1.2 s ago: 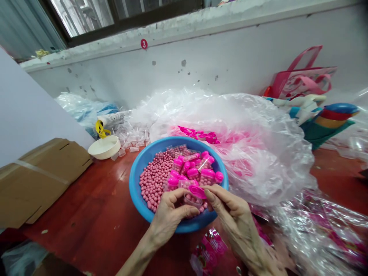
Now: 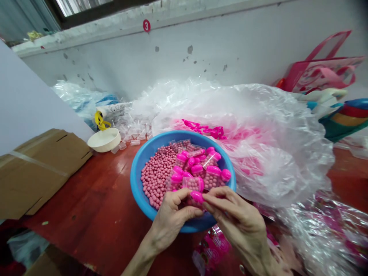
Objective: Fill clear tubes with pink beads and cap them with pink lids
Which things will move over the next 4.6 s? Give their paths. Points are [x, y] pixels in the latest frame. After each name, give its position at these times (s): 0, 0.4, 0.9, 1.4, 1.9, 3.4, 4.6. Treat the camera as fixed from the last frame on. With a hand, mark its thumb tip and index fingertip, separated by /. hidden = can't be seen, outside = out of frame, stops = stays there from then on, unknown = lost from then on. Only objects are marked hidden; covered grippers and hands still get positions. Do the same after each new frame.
pink flip-top lid: [197, 197] [217, 195] [205, 196] [198, 196] [203, 197] [193, 191] [189, 193]
left hand: [203, 211]/[204, 206] [205, 212]/[206, 204] [205, 211]/[208, 205] [205, 207]/[207, 203] [203, 207]/[208, 201] [190, 191]/[192, 181] [193, 194]/[196, 192]
right hand: [209, 205]/[199, 195] [219, 184]/[215, 183] [212, 179]/[214, 176] [214, 198]/[212, 200] [209, 205]/[203, 191] [181, 212]/[193, 190] [190, 209]/[190, 204]

